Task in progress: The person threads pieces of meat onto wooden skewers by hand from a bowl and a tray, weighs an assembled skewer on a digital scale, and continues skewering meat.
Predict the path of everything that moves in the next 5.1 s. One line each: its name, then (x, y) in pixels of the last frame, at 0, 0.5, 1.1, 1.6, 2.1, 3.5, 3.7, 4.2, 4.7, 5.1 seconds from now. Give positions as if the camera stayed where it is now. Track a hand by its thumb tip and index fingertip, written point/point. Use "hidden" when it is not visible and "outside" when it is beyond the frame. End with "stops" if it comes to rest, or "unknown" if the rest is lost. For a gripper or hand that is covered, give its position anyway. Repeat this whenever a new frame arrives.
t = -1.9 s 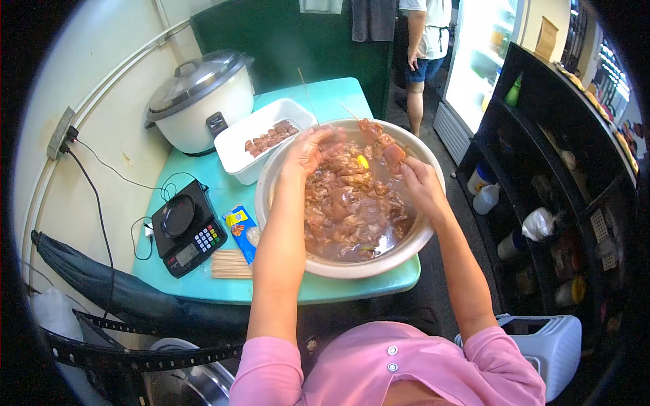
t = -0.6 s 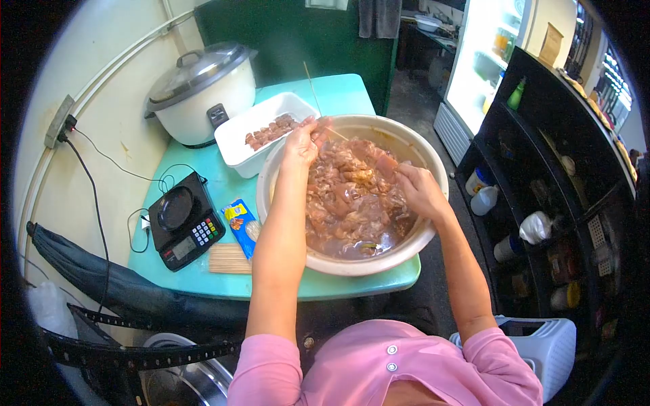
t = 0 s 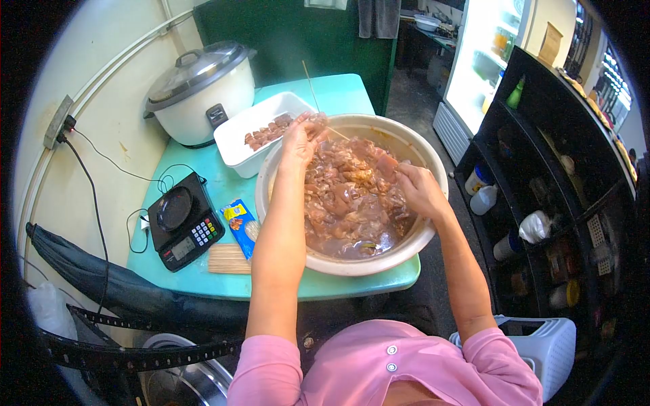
piece of raw marinated meat: (315, 125) (316, 120) (314, 131) (316, 128) (318, 130) (330, 132) (337, 128) (338, 120) (327, 121) (332, 123)
left hand: (315, 118)/(308, 109) (324, 127)/(316, 100) (317, 119)/(303, 110) (315, 120)/(302, 115) (317, 119)/(304, 115) (334, 120)/(322, 116) (341, 120)/(334, 115) (321, 113)/(347, 125) (331, 116)/(332, 111) (333, 118)/(334, 112)

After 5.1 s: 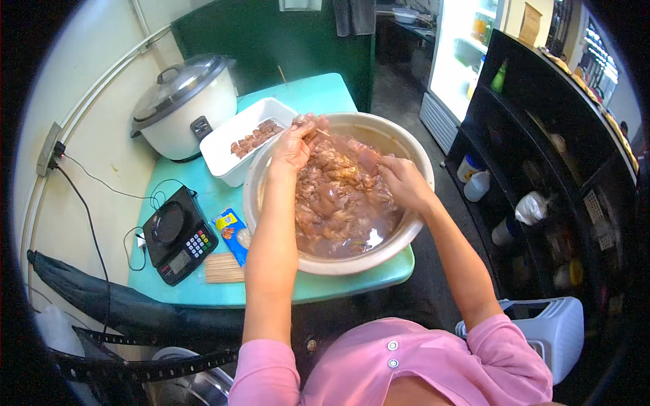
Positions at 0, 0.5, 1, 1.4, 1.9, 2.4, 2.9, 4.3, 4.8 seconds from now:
piece of raw marinated meat: (311, 124) (317, 125) (313, 127) (316, 126) (316, 125) (319, 124) (322, 127) (321, 127) (328, 129)
left hand: (311, 119)/(312, 113) (319, 118)/(320, 114) (301, 115)/(311, 112) (299, 113)/(312, 112) (300, 111)/(312, 112) (305, 112)/(316, 109) (308, 114)/(318, 112) (307, 113)/(322, 112) (311, 117)/(324, 117)

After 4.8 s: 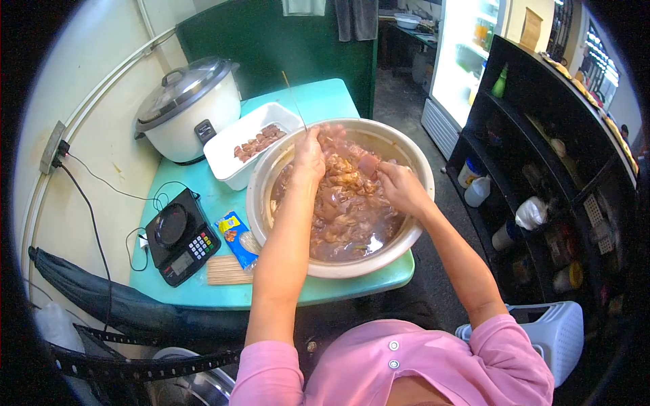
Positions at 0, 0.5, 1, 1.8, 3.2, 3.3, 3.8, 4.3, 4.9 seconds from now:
wooden skewer with meat pieces: (356, 154) (357, 150) (354, 151) (355, 142) (364, 145) (342, 120) (167, 217) stops
piece of raw marinated meat: (331, 135) (343, 136) (338, 135) (330, 120) hidden hidden hidden hidden hidden
left hand: (315, 123)/(327, 123) (329, 121)/(342, 121) (324, 120)/(338, 122) (338, 112)/(347, 108) (325, 140)/(327, 145) (338, 147)/(331, 146) (352, 168)/(340, 157) (341, 175)/(331, 164) (342, 177)/(331, 166)
right hand: (382, 172)/(379, 173) (383, 170)/(379, 169) (382, 171)/(378, 170) (384, 167)/(381, 164) (392, 151)/(392, 147) (377, 138)/(376, 134) (184, 203)/(185, 201) (183, 211)/(186, 207) (217, 194)/(219, 189)

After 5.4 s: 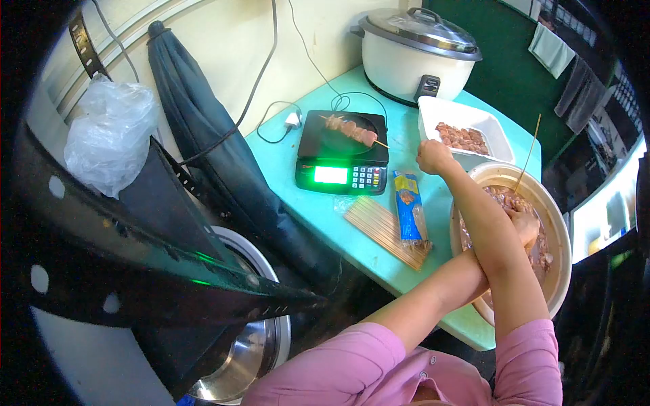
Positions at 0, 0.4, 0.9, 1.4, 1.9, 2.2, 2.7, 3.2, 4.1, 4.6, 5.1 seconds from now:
wooden skewer with meat pieces: (352, 130) (352, 130) (352, 130) (352, 130) (352, 130) (352, 130) (352, 130) (353, 130) (484, 64) (562, 216) (557, 228)
right hand: (422, 159)/(424, 153) (421, 160)/(426, 153) (423, 159)/(427, 151) (424, 159)/(427, 152) (427, 158)/(426, 152) (424, 157)/(424, 153) (419, 154)/(420, 153) (382, 143)/(387, 142) (505, 117)/(500, 117) (556, 250)/(555, 246) (552, 259)/(551, 254)

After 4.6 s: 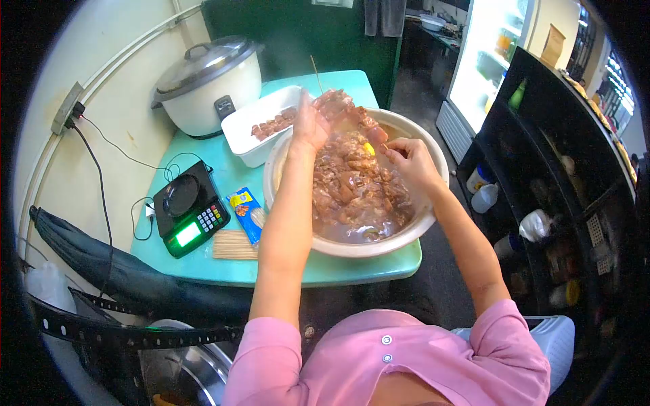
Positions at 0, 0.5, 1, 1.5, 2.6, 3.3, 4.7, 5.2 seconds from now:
wooden skewer with meat pieces: (361, 119) (369, 132) (395, 104) stops
left hand: (307, 86)/(333, 89) (342, 97)/(350, 98) (387, 168)/(390, 161) (383, 166)/(389, 159) (367, 147)/(375, 141) (374, 159)/(376, 156) (400, 191)/(402, 180) (389, 157)/(397, 154)
right hand: (387, 148)/(386, 146) (390, 158)/(388, 155) (406, 141)/(404, 141) stops

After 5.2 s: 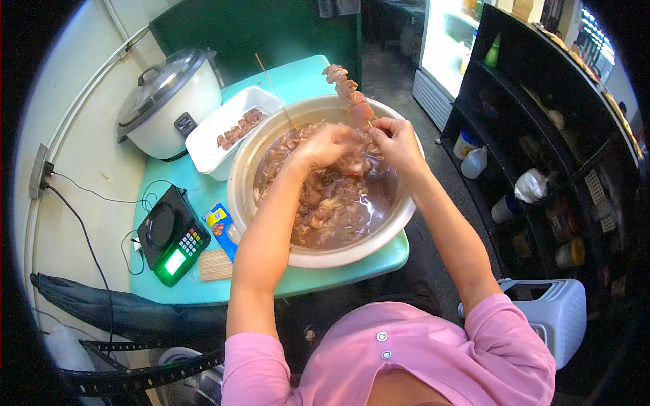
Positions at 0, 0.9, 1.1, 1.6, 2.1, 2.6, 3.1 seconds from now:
left hand: (353, 148)/(362, 142) (344, 145)/(352, 143) (336, 128)/(343, 126) (367, 165)/(367, 150) (380, 201)/(387, 186) (319, 145)/(327, 130) (295, 127)/(296, 121)

